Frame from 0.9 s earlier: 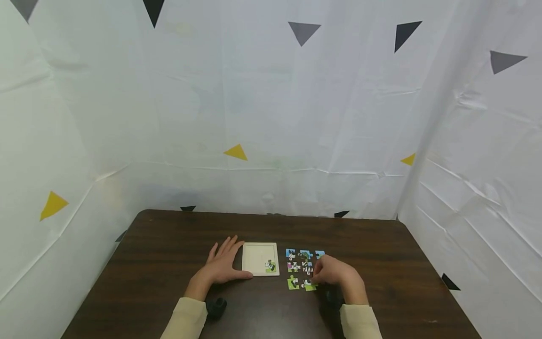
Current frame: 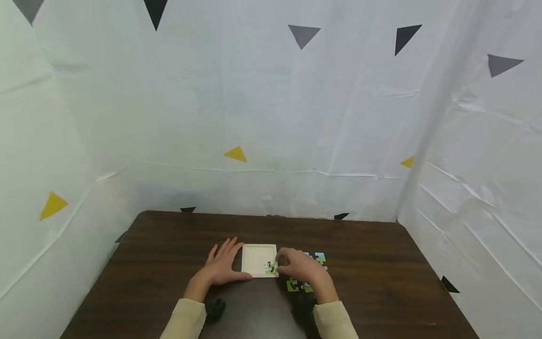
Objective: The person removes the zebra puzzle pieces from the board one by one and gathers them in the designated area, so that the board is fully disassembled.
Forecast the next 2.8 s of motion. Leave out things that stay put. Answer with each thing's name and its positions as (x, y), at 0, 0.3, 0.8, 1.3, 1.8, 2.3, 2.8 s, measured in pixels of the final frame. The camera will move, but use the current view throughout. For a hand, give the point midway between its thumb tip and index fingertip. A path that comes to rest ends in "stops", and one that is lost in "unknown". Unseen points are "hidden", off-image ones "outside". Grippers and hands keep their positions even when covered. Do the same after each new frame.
green zebra puzzle piece: (270, 268) (270, 268) (270, 267) (270, 268) (273, 264) (300, 263) (323, 281)
right hand: (278, 261) (272, 263) (272, 260) (274, 261) (275, 258) (300, 259) (324, 272)

